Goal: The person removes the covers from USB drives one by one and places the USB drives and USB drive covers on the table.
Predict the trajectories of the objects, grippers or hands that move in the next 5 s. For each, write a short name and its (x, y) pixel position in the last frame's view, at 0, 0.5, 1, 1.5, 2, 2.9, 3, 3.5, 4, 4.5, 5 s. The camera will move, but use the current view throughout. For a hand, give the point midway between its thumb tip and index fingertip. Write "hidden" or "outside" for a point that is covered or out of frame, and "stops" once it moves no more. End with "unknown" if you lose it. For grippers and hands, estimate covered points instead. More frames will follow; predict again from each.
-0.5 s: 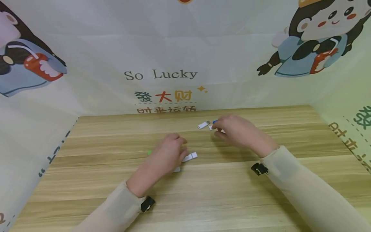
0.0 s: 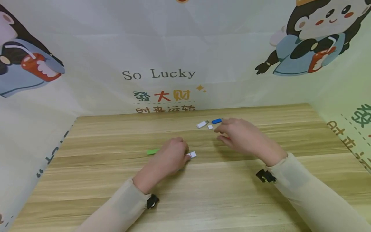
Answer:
white USB drive: (189, 155) (189, 156) (189, 156) (189, 145) (193, 137) (197, 131) (196, 130) (197, 131) (200, 131) stops
white USB drive cover: (194, 154) (194, 156) (194, 155) (195, 145) (199, 136) (203, 130) stops
left hand: (184, 154) (183, 154) (183, 154) (185, 144) (189, 137) (193, 130) (193, 130) (194, 130) (195, 132) stops
right hand: (210, 135) (214, 138) (213, 139) (209, 137) (203, 134) (196, 131) stops

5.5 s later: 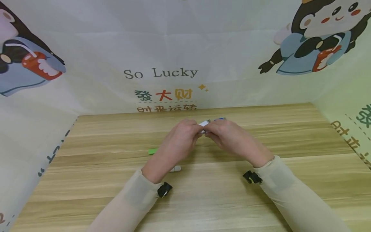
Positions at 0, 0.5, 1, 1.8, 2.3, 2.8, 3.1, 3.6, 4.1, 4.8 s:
white USB drive: (202, 132) (201, 131) (201, 130) (201, 128) (203, 128) (207, 129) (210, 129) (213, 131) stops
white USB drive cover: (206, 131) (207, 131) (211, 129) (222, 128) (231, 129) (235, 132) (236, 134) stops
left hand: (198, 132) (197, 131) (195, 131) (195, 129) (197, 127) (199, 126) (202, 126) (205, 127) stops
right hand: (197, 131) (198, 131) (201, 130) (214, 129) (220, 131) (225, 134) stops

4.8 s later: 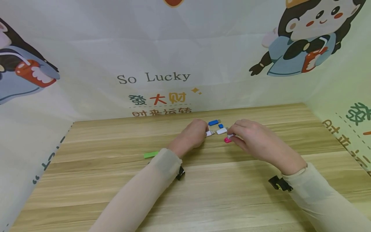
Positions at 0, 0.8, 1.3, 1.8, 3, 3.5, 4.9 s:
white USB drive cover: (230, 136) (227, 134) (223, 132) (218, 134) (215, 137) stops
left hand: (201, 131) (198, 129) (194, 130) (190, 132) (174, 138) (172, 139) (157, 142)
right hand: (221, 137) (218, 136) (215, 134) (212, 135) (207, 136) stops

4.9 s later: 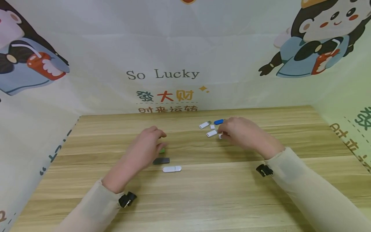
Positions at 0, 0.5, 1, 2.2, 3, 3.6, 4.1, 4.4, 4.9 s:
green USB drive: (154, 151) (154, 151) (158, 151) (166, 144) (192, 138) (204, 136) stops
green USB drive cover: (162, 151) (162, 151) (162, 151) (171, 142) (198, 137) (207, 136) stops
left hand: (163, 139) (156, 143) (156, 148) (164, 144) (189, 137) (198, 136) stops
right hand: (214, 136) (213, 139) (214, 143) (209, 142) (199, 137) stops

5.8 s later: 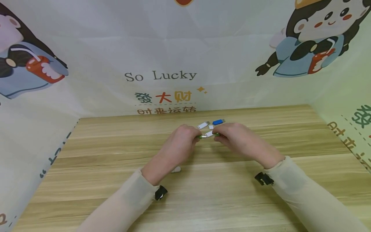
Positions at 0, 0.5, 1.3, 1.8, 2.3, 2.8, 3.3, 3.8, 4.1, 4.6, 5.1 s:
green USB drive: (200, 137) (202, 136) (214, 138) (219, 141) (220, 142) (222, 142) (220, 142) stops
green USB drive cover: (216, 135) (225, 134) (236, 137) (241, 139) (241, 140) (238, 142) (232, 143) (228, 144) stops
left hand: (195, 138) (197, 136) (207, 136) (211, 138) (212, 139) (213, 140) (211, 138) (205, 136) (201, 135) (190, 135) (176, 137)
right hand: (208, 137) (216, 136) (228, 137) (231, 140) (232, 141) (228, 142) (225, 142) (222, 143) (220, 143) stops

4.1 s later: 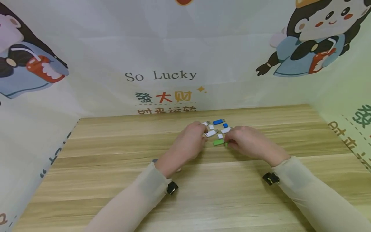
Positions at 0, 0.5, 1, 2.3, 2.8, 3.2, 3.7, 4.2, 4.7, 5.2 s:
dark gray USB drive: (155, 161) (155, 161) (155, 161) (155, 161) (155, 161) (155, 161) (161, 161) (161, 161) (162, 160) (166, 151)
left hand: (201, 135) (190, 135) (177, 137) (160, 144) (159, 148) (160, 154) (160, 158) (159, 160) (160, 160) (165, 152)
right hand: (220, 143) (220, 144) (219, 144) (217, 141) (216, 142) (214, 144) (212, 147) (211, 147) (211, 147) (210, 145)

